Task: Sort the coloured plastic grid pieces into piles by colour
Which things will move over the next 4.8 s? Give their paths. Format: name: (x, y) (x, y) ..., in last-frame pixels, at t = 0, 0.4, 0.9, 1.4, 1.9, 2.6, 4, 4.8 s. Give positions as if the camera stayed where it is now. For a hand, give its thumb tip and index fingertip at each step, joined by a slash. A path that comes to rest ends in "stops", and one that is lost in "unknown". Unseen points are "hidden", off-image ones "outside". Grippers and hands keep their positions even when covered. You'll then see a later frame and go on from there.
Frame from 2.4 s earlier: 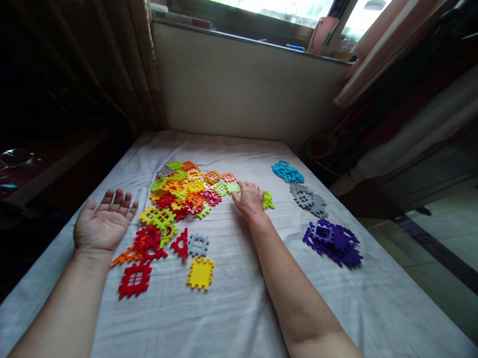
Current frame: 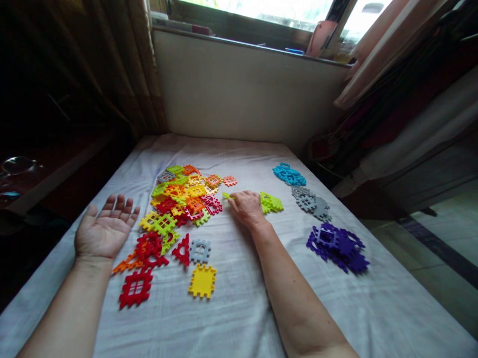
lime green open square frame piece: (228, 197) (256, 193) hidden hidden hidden hidden hidden hidden
small lime green grid piece: (202, 218) (202, 218) (202, 218) (200, 220) (212, 208) (270, 192) hidden hidden
lime green window piece: (164, 223) (164, 223) (164, 223) (164, 223) (164, 223) (164, 223) (212, 222) (226, 233)
lime green cut-out piece: (170, 240) (170, 240) (170, 240) (170, 240) (170, 240) (170, 240) hidden (266, 227)
right hand: (231, 199)/(232, 199) (263, 190)/(260, 186) (244, 193)/(241, 193) (198, 223)/(206, 215) (219, 208)/(222, 215) (275, 193)/(275, 194) (212, 234)/(220, 223) (260, 232)/(265, 222)

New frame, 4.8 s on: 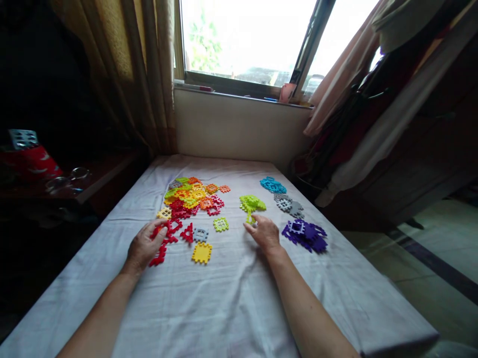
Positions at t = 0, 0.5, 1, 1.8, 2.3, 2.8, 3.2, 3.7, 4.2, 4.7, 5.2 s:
solid yellow square piece: (202, 254) (201, 247) (193, 240) stops
right hand: (246, 223)/(250, 217) (247, 218)/(248, 214) (225, 224)/(224, 225) (225, 206)/(223, 206) (188, 205)/(190, 200) (239, 207)/(243, 205) (208, 192)/(207, 191) (196, 187)/(195, 188) (242, 198)/(242, 199) (207, 193)/(210, 190) (211, 194)/(210, 192)

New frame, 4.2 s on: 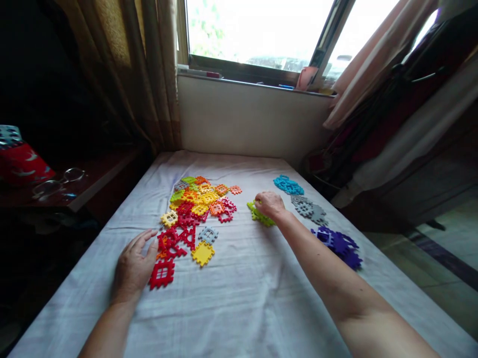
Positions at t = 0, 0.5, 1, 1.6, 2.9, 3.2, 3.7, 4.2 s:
lime green lattice piece: hidden hidden (220, 191) (227, 190) (230, 184) (265, 197) hidden hidden
right hand: (258, 201)/(256, 201) (217, 196)/(220, 191) (221, 197)/(220, 194) (239, 196)/(241, 190) (230, 189)/(230, 188) (265, 200)/(263, 199) (269, 206)/(266, 206) (202, 185)/(196, 178)

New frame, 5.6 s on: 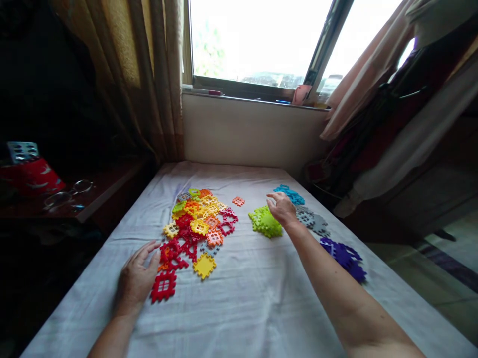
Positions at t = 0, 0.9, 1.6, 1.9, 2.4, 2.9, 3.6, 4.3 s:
lime green grid tile: hidden hidden hidden hidden (192, 198) (217, 194) (265, 209) hidden
right hand: (267, 200)/(264, 196) (204, 203)/(205, 206) (272, 204)/(271, 203) (233, 196)/(232, 196) (197, 202)/(195, 195) (223, 197)/(221, 194) (260, 205)/(258, 204) (187, 211)/(187, 206)

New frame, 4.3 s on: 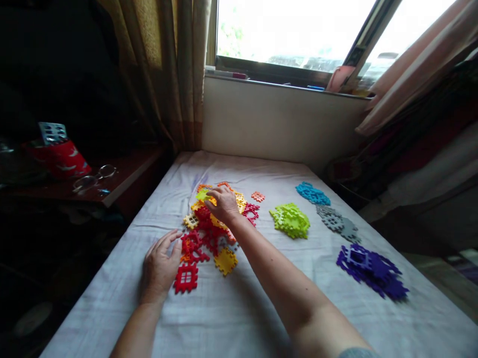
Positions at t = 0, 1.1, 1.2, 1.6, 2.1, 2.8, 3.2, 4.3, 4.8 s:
pile of lime green pieces: (291, 220) (287, 209) (284, 204) (278, 188) (282, 189) (285, 194) stops
pile of red, orange and yellow pieces: (213, 223) (213, 223) (213, 223) (213, 223) (213, 223) (213, 223) (213, 222) (218, 237) (225, 236)
left hand: (179, 242)/(181, 236) (177, 241)/(179, 236) (178, 242)/(179, 236) (181, 243)/(181, 239) (182, 244)/(182, 238) (190, 234)/(183, 220) (217, 185)/(210, 177) (179, 296)/(180, 243) (218, 254)/(204, 223)
right hand: (208, 202)/(208, 197) (274, 215)/(284, 201) (274, 209)/(284, 196) (272, 191)/(282, 182) (271, 201)/(275, 187) (245, 195)/(249, 187) (233, 219)/(233, 207) (242, 229)/(243, 214) (251, 243)/(248, 229)

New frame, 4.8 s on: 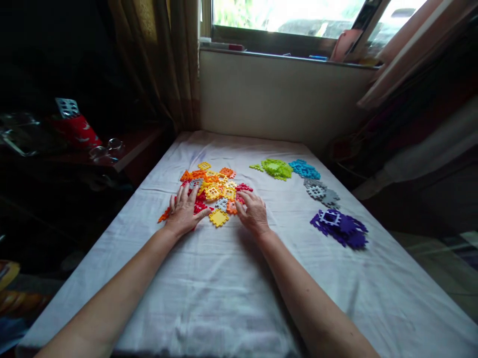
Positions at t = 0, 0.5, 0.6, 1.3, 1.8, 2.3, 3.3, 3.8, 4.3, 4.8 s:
left hand: (208, 211)/(197, 187) (210, 211)/(197, 190) (202, 201)/(191, 185) (178, 201)/(180, 198) (179, 201)/(181, 197) (184, 201)/(190, 193) (231, 193)/(242, 191) (205, 190)/(215, 185) (211, 188)/(215, 182) (194, 192)/(205, 183)
right hand: (235, 204)/(235, 194) (233, 213)/(233, 206) (234, 213)/(232, 208) (243, 203)/(238, 202) (246, 205)/(244, 198) (247, 206)/(246, 198) (154, 222)/(145, 201) (274, 177)/(236, 175) (175, 220)/(175, 189) (241, 187)/(231, 190)

